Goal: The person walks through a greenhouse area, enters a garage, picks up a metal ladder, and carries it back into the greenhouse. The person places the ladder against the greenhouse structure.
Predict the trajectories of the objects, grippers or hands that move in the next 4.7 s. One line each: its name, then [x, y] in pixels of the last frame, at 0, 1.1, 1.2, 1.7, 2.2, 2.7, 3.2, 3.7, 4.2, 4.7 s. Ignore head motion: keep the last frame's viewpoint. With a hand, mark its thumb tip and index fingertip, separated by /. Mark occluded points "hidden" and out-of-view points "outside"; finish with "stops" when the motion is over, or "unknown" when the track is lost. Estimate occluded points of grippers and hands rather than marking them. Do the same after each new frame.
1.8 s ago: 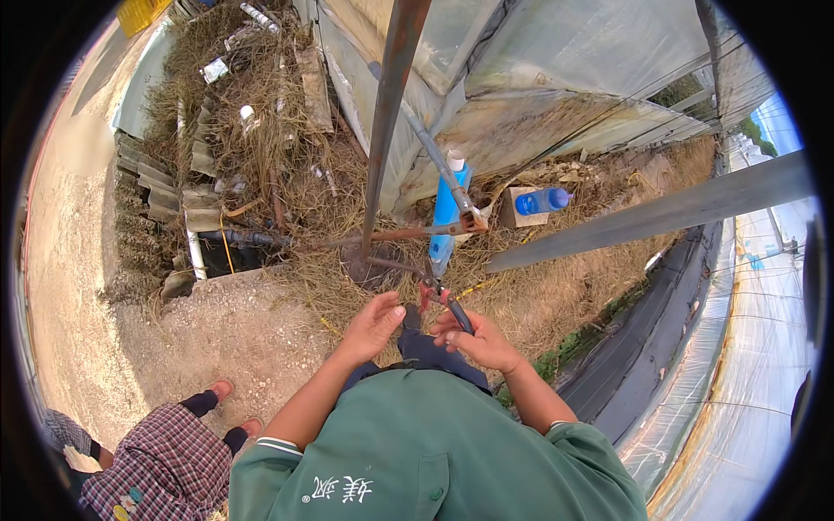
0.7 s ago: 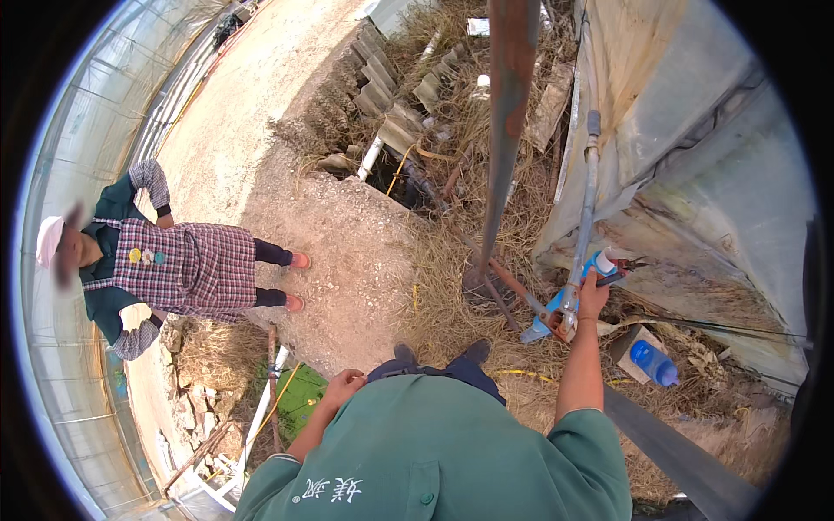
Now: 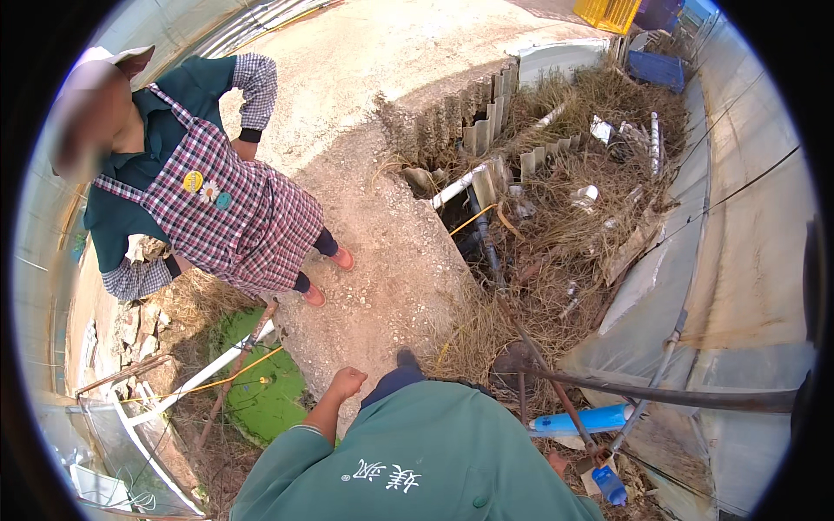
left hand: [366, 376]/[363, 382] [343, 235]/[342, 245] [342, 229]/[341, 239] [338, 109]/[334, 117] [320, 100]/[315, 110] [340, 62]/[336, 72] [374, 1]/[373, 4] outside outside outside
right hand: [554, 447]/[553, 450] [471, 200]/[475, 203] [473, 198]/[477, 201] [449, 131]/[451, 145] [408, 63]/[419, 75] [425, 53]/[429, 62] [449, 1]/[451, 7] [483, 1]/[487, 4] outside outside

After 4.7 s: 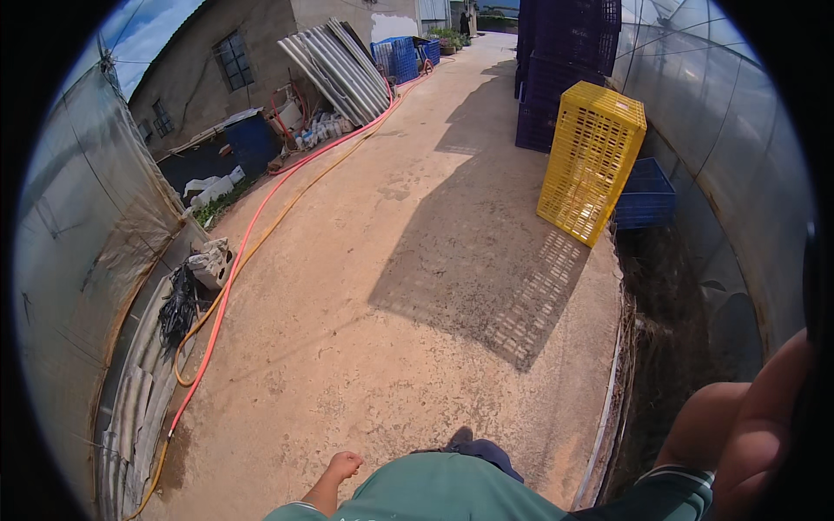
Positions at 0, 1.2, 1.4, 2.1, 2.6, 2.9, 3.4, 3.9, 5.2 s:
left hand: [363, 459]/[361, 461] [434, 26]/[431, 24] unknown

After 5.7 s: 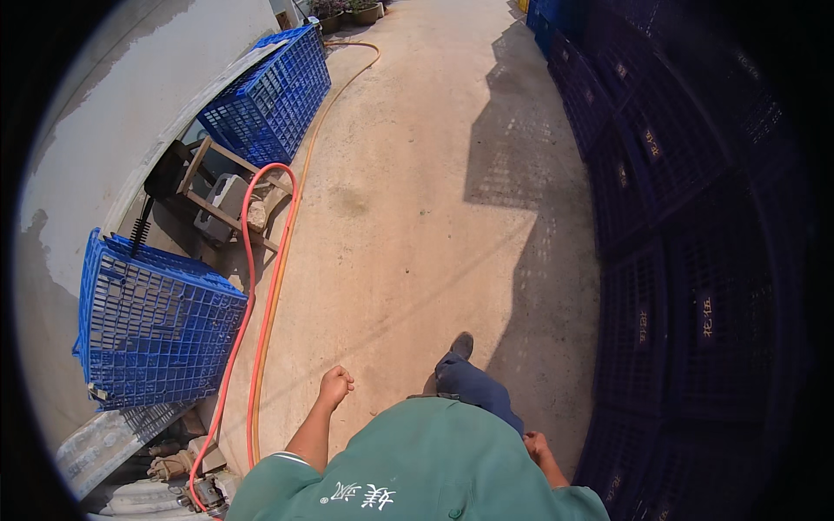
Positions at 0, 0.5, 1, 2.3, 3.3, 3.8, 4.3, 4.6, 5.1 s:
left hand: [344, 379]/[350, 379] [386, 251]/[392, 249] [402, 100]/[406, 98] [424, 17]/[425, 17] outside outside outside outside outside
right hand: [522, 436]/[524, 435] [545, 179]/[543, 182] [529, 165]/[530, 170] [488, 22]/[489, 26] outside outside outside outside outside

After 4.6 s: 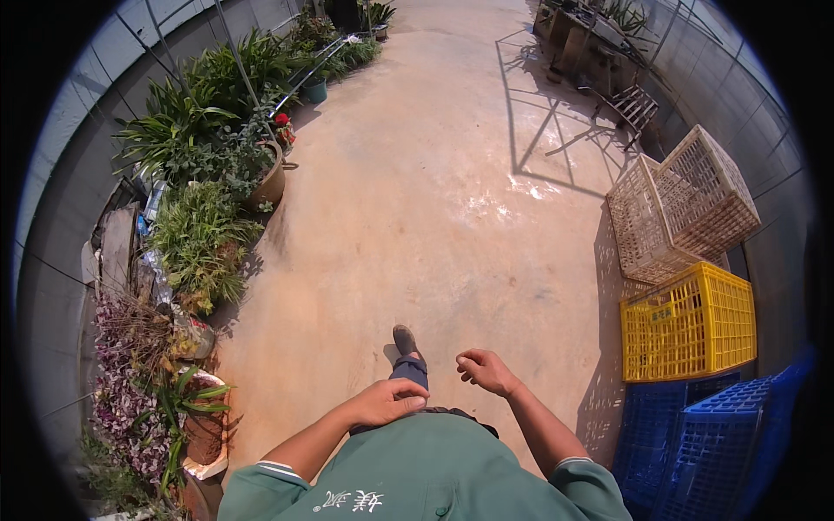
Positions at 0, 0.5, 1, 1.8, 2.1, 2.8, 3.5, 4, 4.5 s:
left hand: [421, 400]/[425, 398] [443, 148]/[430, 163] [458, 59]/[444, 68] [452, 27]/[449, 30] [419, 57]/[417, 59] [429, 19]/[428, 20] [422, 12]/[423, 13] [416, 9]/[416, 8] [404, 3]/[405, 4]
right hand: [461, 361]/[458, 363] [455, 171]/[452, 179] [461, 84]/[460, 90] [471, 45]/[472, 48] [473, 28]/[473, 31] [472, 20]/[472, 22] [461, 12]/[462, 14] [448, 5]/[448, 7] outside/[429, 0]

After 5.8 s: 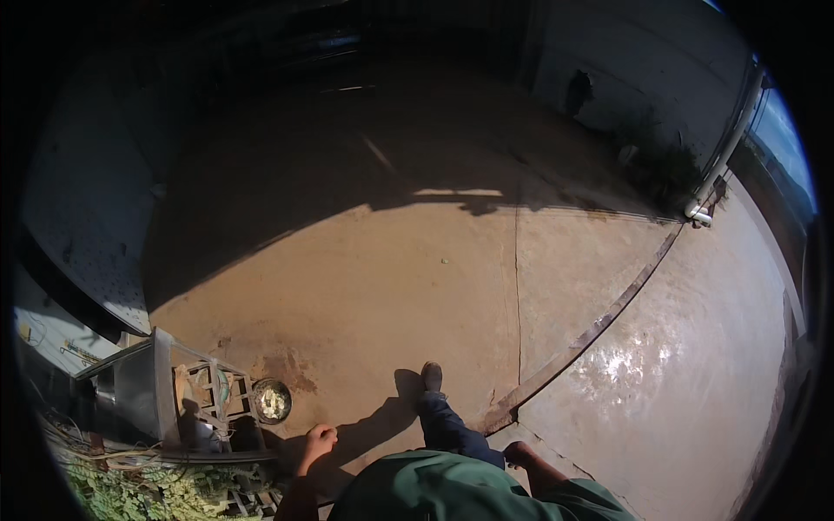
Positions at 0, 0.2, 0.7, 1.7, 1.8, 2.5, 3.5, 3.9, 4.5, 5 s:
left hand: [334, 443]/[337, 446] [336, 417]/[337, 422] [324, 320]/[325, 329] [258, 183]/[257, 190] [251, 172]/[252, 178] [233, 146]/[234, 150] [226, 111]/[226, 114] [229, 106]/[229, 107] [230, 95]/[230, 96] [237, 90]/[237, 91]
right hand: [499, 463]/[499, 465] [490, 381]/[491, 384] [402, 218]/[404, 221] [300, 130]/[301, 132] [301, 132]/[302, 134] [277, 111]/[277, 111] [261, 96]/[262, 97] [258, 88]/[258, 89] [261, 84]/[261, 84] [262, 76]/[262, 76]

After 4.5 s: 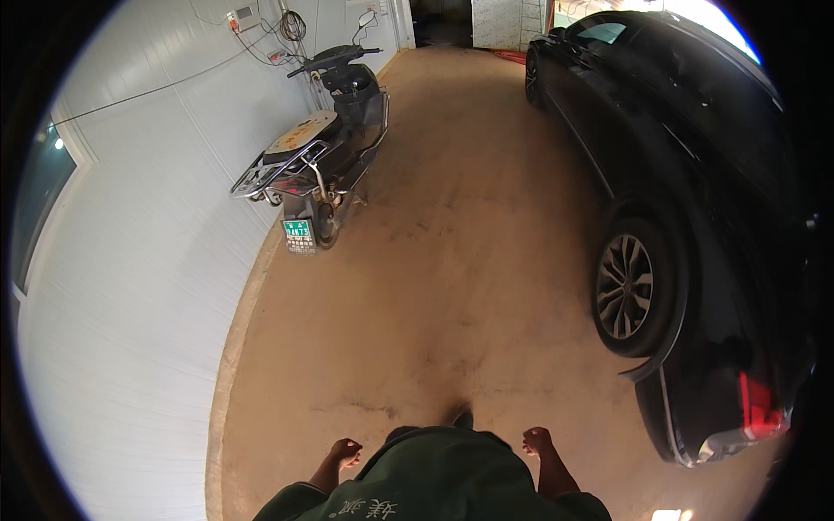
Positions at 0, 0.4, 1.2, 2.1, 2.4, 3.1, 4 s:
left hand: [360, 443]/[360, 446] [407, 321]/[406, 324] [435, 162]/[435, 166] [424, 103]/[425, 105] [424, 87]/[424, 89] [427, 59]/[427, 59] [443, 43]/[443, 44]
right hand: [522, 434]/[523, 439] [539, 291]/[539, 294] [521, 145]/[521, 145] [489, 105]/[489, 107] [475, 75]/[475, 78] [475, 75]/[475, 77] [479, 61]/[480, 63]

